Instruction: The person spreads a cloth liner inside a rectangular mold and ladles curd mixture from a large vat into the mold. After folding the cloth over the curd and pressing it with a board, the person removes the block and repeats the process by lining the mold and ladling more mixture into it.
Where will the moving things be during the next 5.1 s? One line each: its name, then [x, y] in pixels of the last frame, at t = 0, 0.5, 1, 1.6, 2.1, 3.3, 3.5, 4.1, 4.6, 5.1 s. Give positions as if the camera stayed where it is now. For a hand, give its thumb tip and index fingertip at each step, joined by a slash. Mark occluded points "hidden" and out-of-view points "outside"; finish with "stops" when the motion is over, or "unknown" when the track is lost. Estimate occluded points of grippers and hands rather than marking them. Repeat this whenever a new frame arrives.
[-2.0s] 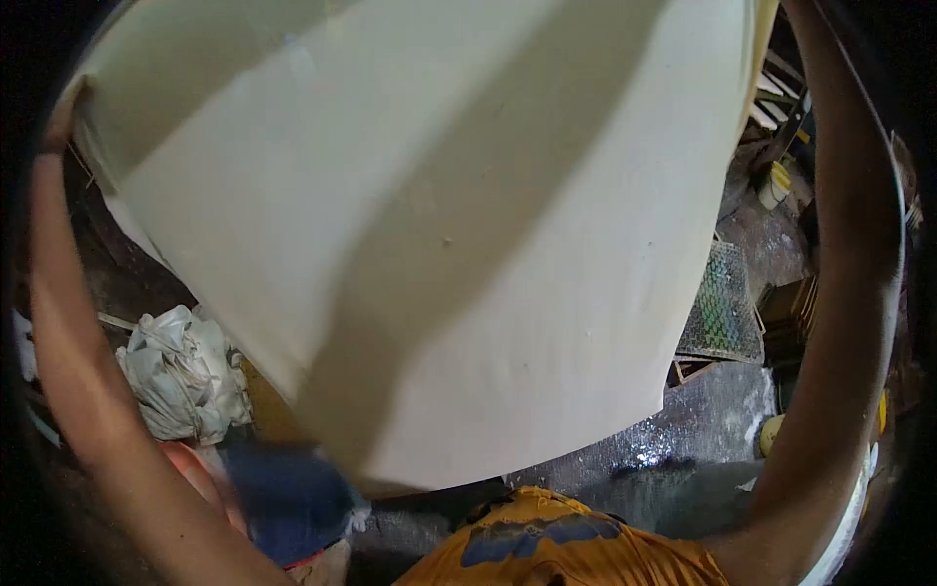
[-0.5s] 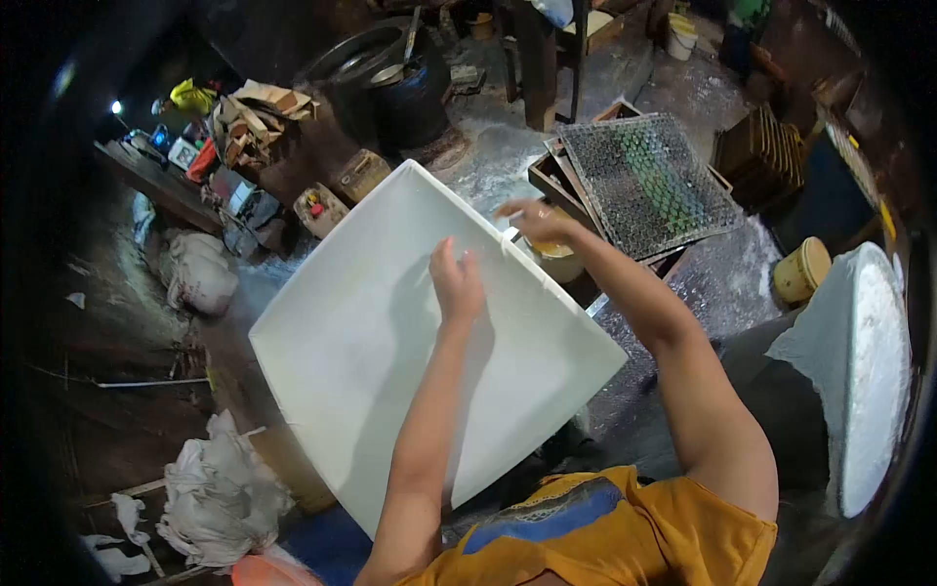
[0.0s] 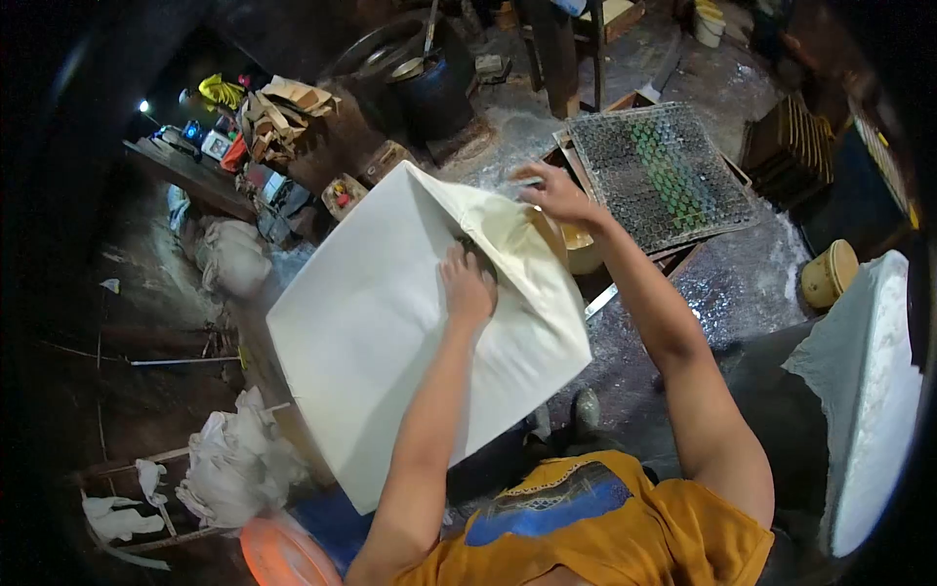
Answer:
white cloth liner: [410, 322] [425, 333] [402, 355] [411, 351] [373, 371] [516, 412] stops
large metal ladle: hidden hidden hidden [424, 581] [424, 581] outside outside outside outside [689, 583]
left hand: [485, 268]/[467, 249] [539, 351]/[536, 344] [386, 383]/[385, 369] [317, 404]/[328, 398] [299, 431]/[296, 421] [599, 535]/[609, 513] [651, 566]/[661, 548] [728, 530]/[737, 515] [731, 488]/[733, 475] [729, 510]/[734, 499]
right hand: [528, 194]/[520, 183] [615, 296]/[613, 296] [625, 377]/[614, 357] [304, 417]/[299, 389] [326, 396]/[327, 377] [734, 550]/[735, 548] [706, 576]/[712, 574] [651, 567]/[653, 563] [649, 559]/[643, 557] [672, 556]/[669, 554]

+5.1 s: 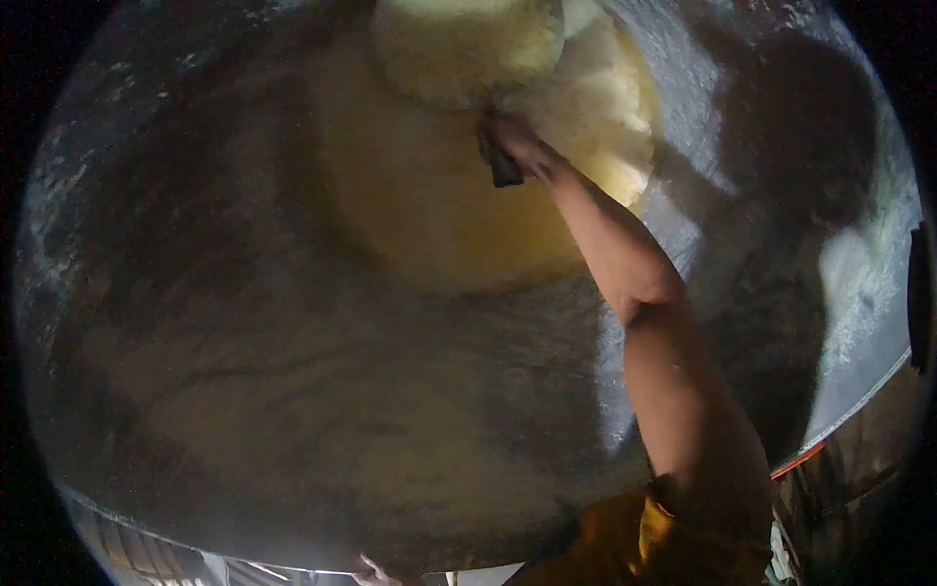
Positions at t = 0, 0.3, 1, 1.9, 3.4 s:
large metal ladle: [468, 44] [364, 96] outside hidden hidden
left hand: [359, 538]/[354, 540] [374, 549]/[358, 549] outside outside unknown
right hand: [476, 121]/[481, 128] [465, 197]/[468, 195] outside unknown

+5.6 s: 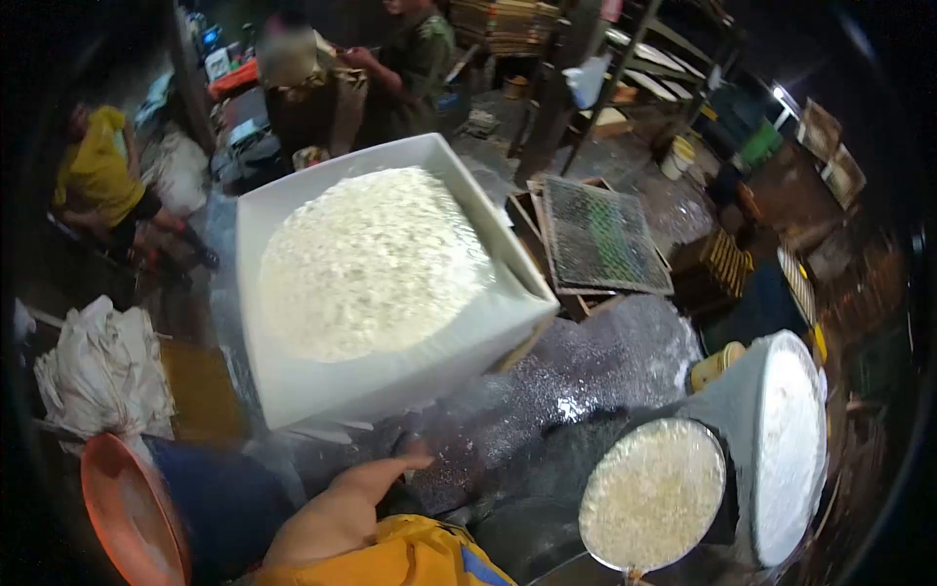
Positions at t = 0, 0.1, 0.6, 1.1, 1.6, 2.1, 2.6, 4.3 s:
large metal ladle: [653, 495] [625, 438] [336, 249] [463, 117] [752, 544] outside [539, 584] [610, 437]
left hand: [406, 452]/[397, 450] [382, 454]/[374, 455] [349, 460]/[345, 466] [355, 457]/[348, 458] [480, 470]/[475, 455] [639, 529]/[635, 516] [621, 510]/[635, 494] [323, 343]/[298, 307]
right hand: [616, 582]/[608, 579] [609, 556]/[600, 554] [390, 320]/[396, 325] [493, 203]/[502, 202] [674, 569]/[670, 572] outside [527, 570]/[523, 568] [601, 550]/[600, 552]

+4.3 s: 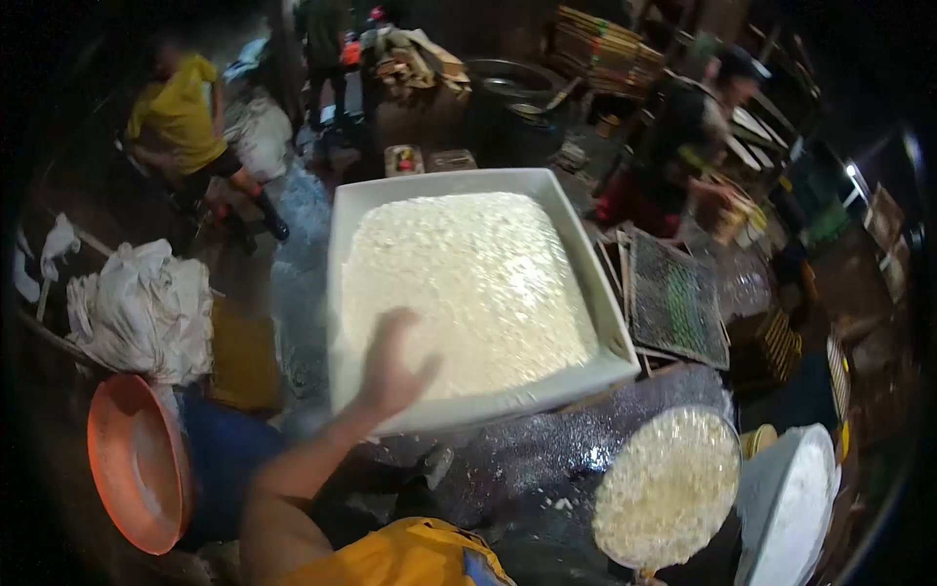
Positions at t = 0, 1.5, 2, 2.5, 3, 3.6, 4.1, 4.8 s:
large metal ladle: [666, 488] outside outside outside outside [653, 570] [483, 259] [806, 429]
left hand: [434, 357]/[418, 316] [575, 419]/[589, 391] outside/[649, 573] [640, 569]/[663, 554] [632, 583]/[638, 570] [575, 472]/[566, 450] [492, 402]/[496, 397] [503, 376]/[502, 380]
right hand: outside outside outside outside outside outside [485, 345]/[481, 350] [717, 472]/[726, 472]

